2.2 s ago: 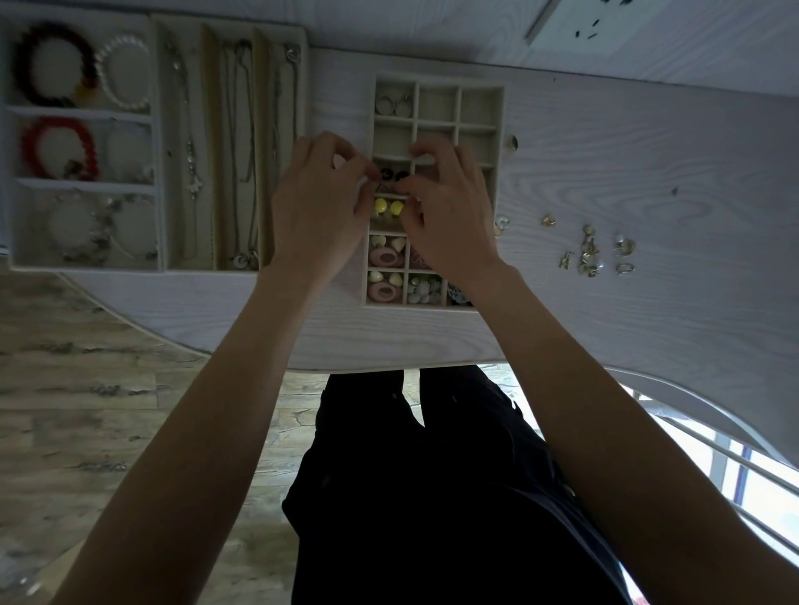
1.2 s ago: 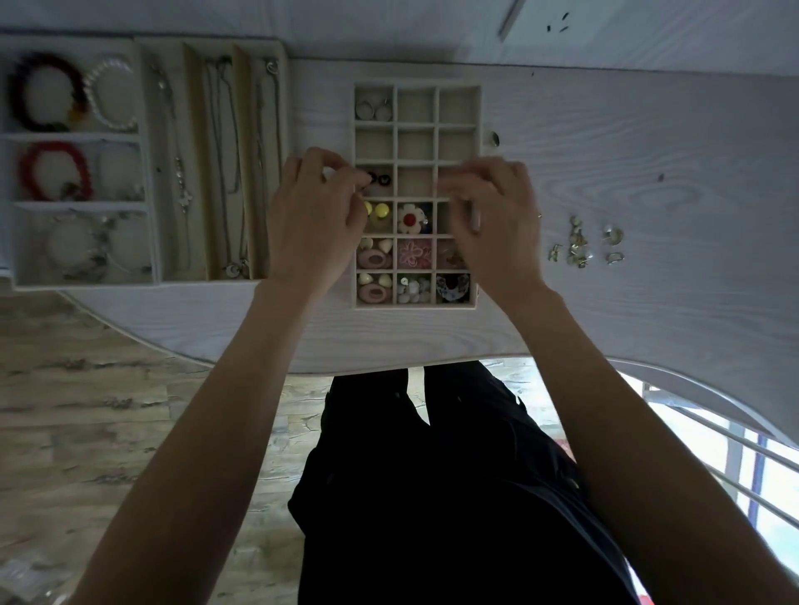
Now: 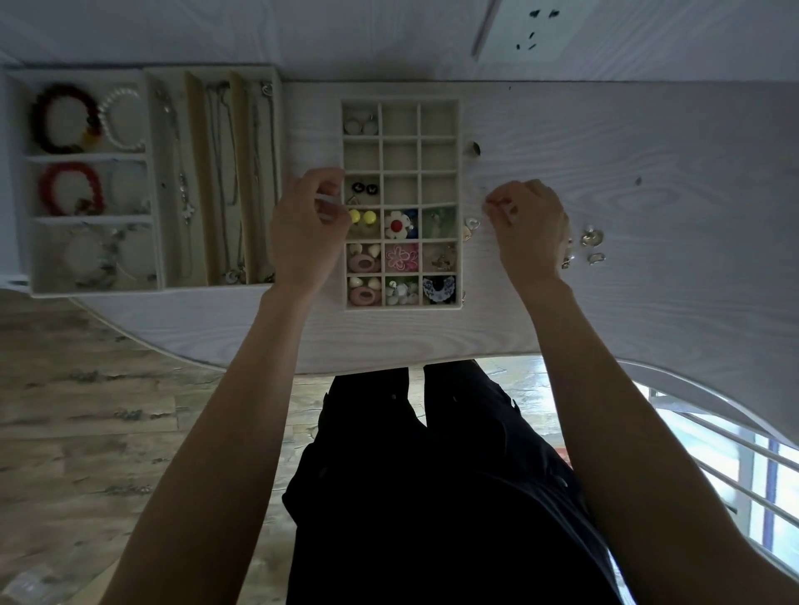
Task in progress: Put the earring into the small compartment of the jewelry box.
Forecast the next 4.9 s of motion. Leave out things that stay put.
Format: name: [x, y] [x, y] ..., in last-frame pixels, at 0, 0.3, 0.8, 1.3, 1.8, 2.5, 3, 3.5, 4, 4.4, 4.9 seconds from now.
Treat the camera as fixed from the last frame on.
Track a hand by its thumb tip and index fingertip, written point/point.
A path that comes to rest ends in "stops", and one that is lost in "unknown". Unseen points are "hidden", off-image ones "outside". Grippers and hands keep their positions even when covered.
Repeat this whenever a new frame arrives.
small gold stud earring: [489, 203] [479, 182] [362, 193] [366, 198] [368, 196] [368, 190] [368, 191] [369, 194] stops
left hand: [339, 210]/[343, 175] [340, 209]/[342, 174] [338, 208]/[341, 176] [339, 209]/[341, 177] [340, 208]/[342, 178] [355, 185]/[354, 182] [358, 187]/[350, 189] [330, 183]/[334, 183] [328, 192]/[331, 186] [328, 191]/[331, 185] [346, 169]/[340, 168]
right hand: [492, 202]/[491, 201] [487, 185]/[483, 181] [371, 190]/[368, 189] [407, 188]/[395, 188] [369, 192]/[375, 187] [377, 183]/[375, 180] [372, 193]/[376, 192] [377, 189]/[382, 196] [382, 183]/[379, 188] [366, 191]/[366, 189] [372, 187]/[381, 196]

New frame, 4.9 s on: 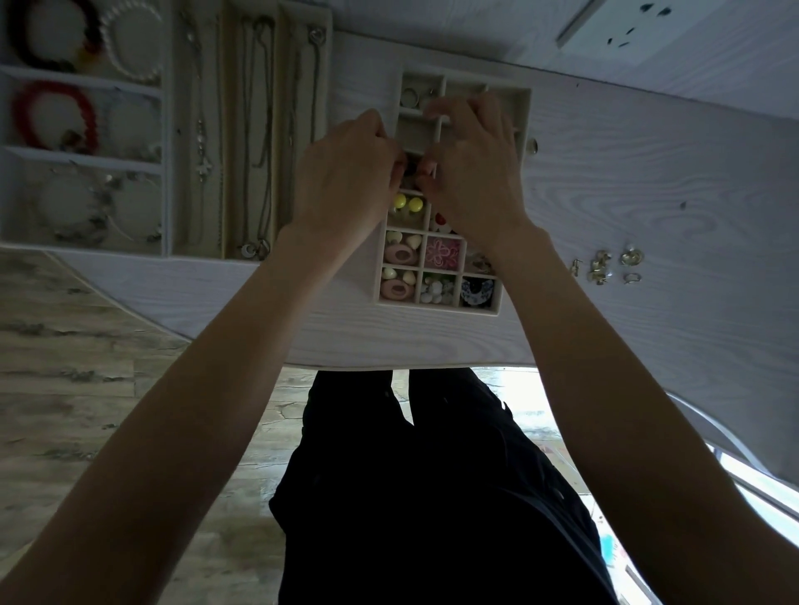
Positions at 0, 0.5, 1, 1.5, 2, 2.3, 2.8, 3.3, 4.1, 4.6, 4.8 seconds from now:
gold hoop earring: [632, 257] [632, 257] [632, 257] [632, 257] [632, 257] [632, 257] [632, 257] [632, 257] [632, 257] [641, 257] [654, 245]
left hand: [400, 147]/[389, 144] [401, 134]/[383, 147] [409, 146]/[400, 147] [399, 156]/[393, 152] [397, 148]/[390, 141] [399, 140]/[397, 138] [408, 140]/[401, 135] [560, 281]/[566, 258] [558, 269]/[573, 249] [561, 271]/[567, 253] [570, 265]/[571, 247]
right hand: [423, 171]/[429, 183] [418, 170]/[425, 176] [436, 163]/[429, 166] [439, 172]/[428, 175] [438, 170]/[426, 178] [443, 169]/[425, 170] [460, 170]/[441, 151] [602, 289]/[601, 272] [635, 282]/[640, 252] [649, 251]/[649, 237] [643, 250]/[644, 226]

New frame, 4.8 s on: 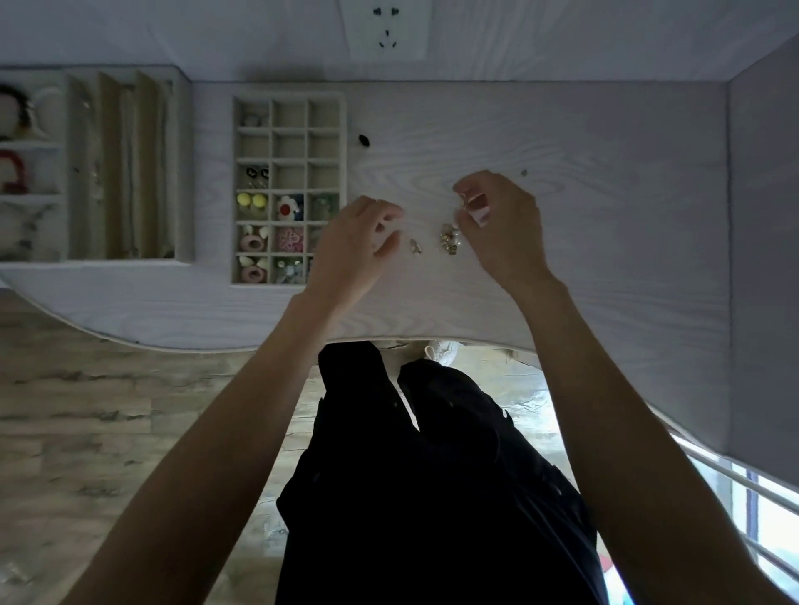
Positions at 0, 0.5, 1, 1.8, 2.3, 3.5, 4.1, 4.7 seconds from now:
gold hoop earring: [463, 203] [313, 166] [318, 167] [319, 174] stops
small hoop earring: [488, 242] [488, 242] [488, 242] [488, 242] [488, 242] [488, 242] [478, 240] [466, 238]
narrow gold clip earring: [416, 247] hidden hidden hidden hidden [404, 238] [424, 233] [424, 233]
left hand: [395, 233]/[396, 218] [240, 189]/[234, 161] [235, 185]/[234, 155] [232, 188]/[232, 153] [232, 191]/[233, 157] [341, 245]/[320, 197] [341, 243]/[327, 201] [340, 237]/[336, 201]
right hand: [461, 210]/[456, 189] [330, 169]/[319, 162] [327, 172]/[327, 172] [323, 170]/[330, 176] [321, 165]/[329, 168] [352, 294]/[354, 263] [474, 258]/[479, 232] [471, 246]/[466, 231]

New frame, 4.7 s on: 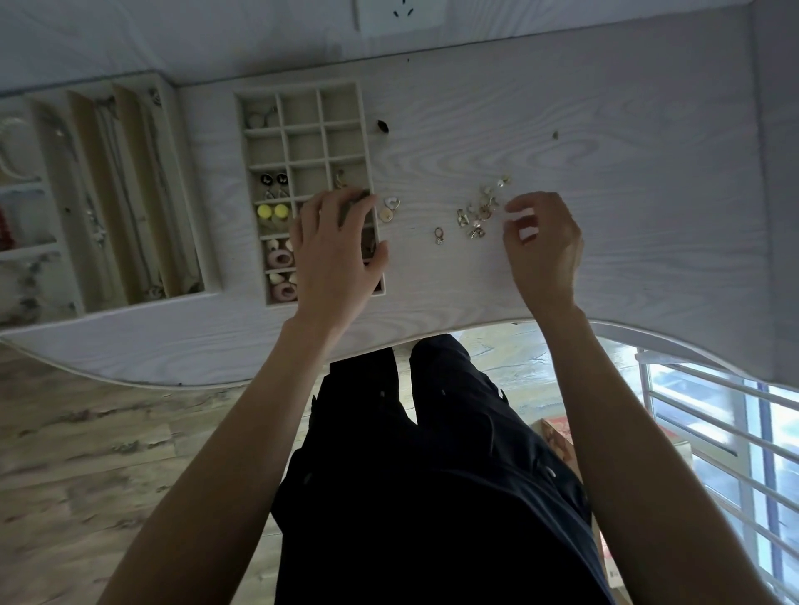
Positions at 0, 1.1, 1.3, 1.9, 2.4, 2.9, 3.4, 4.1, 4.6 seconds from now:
small hoop earring: [509, 217] [386, 179] [355, 172] [353, 171] [356, 170] [354, 171] [356, 172] [362, 175] [362, 175]
left hand: [380, 239]/[369, 200] [261, 218]/[237, 181] [241, 217]/[232, 185] [254, 217]/[246, 185] stops
right hand: [516, 225]/[510, 210] [391, 177]/[394, 182] [358, 162]/[362, 167] [362, 166]/[361, 168] [363, 157]/[365, 156] [360, 152]/[362, 157] [355, 163]/[368, 156] [376, 155]/[372, 152] [431, 178]/[427, 156]

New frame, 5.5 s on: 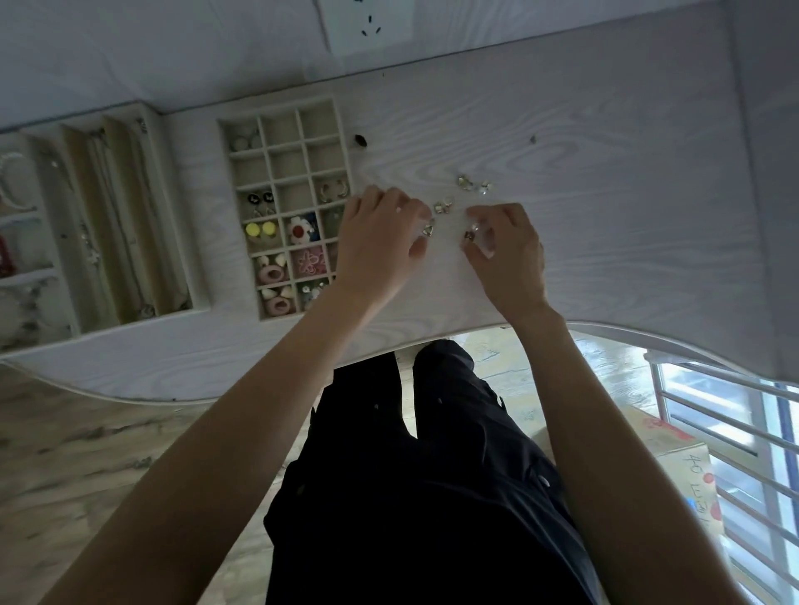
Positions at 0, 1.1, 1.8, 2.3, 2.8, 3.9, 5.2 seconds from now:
narrow gold clip earring: [427, 230] [438, 211] [282, 192] [287, 193] [292, 197] [300, 199] [299, 201]
left hand: [420, 234]/[421, 213] [442, 212]/[439, 206] [262, 196]/[252, 174] [258, 196]/[260, 184] [273, 206]/[280, 211] [280, 203]/[288, 201] [278, 209]/[285, 211]
right hand: [469, 245]/[468, 218] [447, 215]/[441, 197] [293, 188]/[284, 177] [329, 178]/[319, 178] [297, 204]/[310, 197] [306, 192]/[312, 198] [306, 186]/[313, 191]

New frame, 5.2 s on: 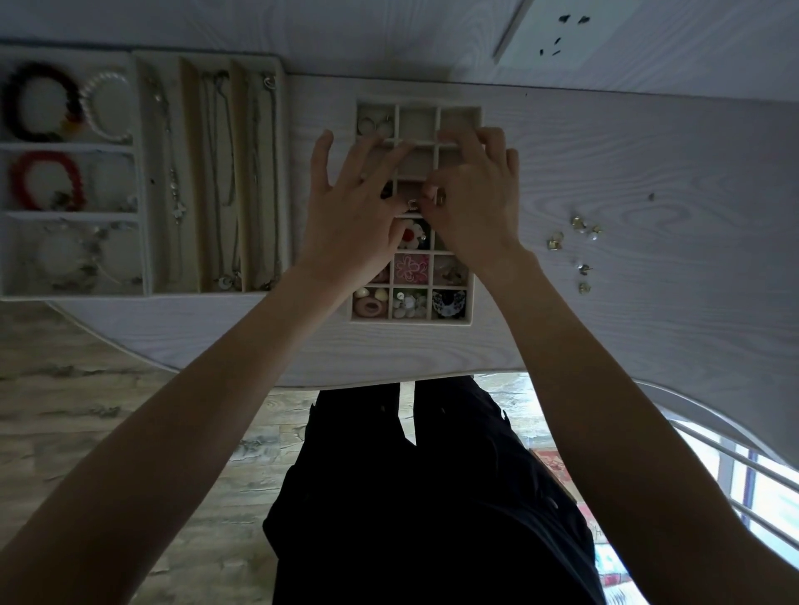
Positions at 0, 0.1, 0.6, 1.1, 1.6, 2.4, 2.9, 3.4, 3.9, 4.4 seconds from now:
round cream earring: hidden hidden hidden [476, 243] [476, 243] [476, 246] [521, 230] [455, 159] [461, 174] [458, 164]
left hand: [402, 210]/[396, 209] [404, 211]/[398, 206] [468, 231]/[473, 218] [542, 281]/[550, 240] [526, 299]/[533, 267] [474, 281]/[463, 254] [434, 250]/[425, 229] [358, 183]/[346, 154] [357, 175]/[350, 145] [357, 178]/[351, 146]
right hand: [428, 190]/[429, 196] [428, 189]/[428, 195] [583, 255]/[572, 243] [594, 311]/[595, 288] [582, 279]/[576, 265] [479, 245]/[480, 231] [526, 230]/[527, 229] [456, 152]/[466, 154] [493, 128]/[492, 136] [458, 162]/[459, 160]

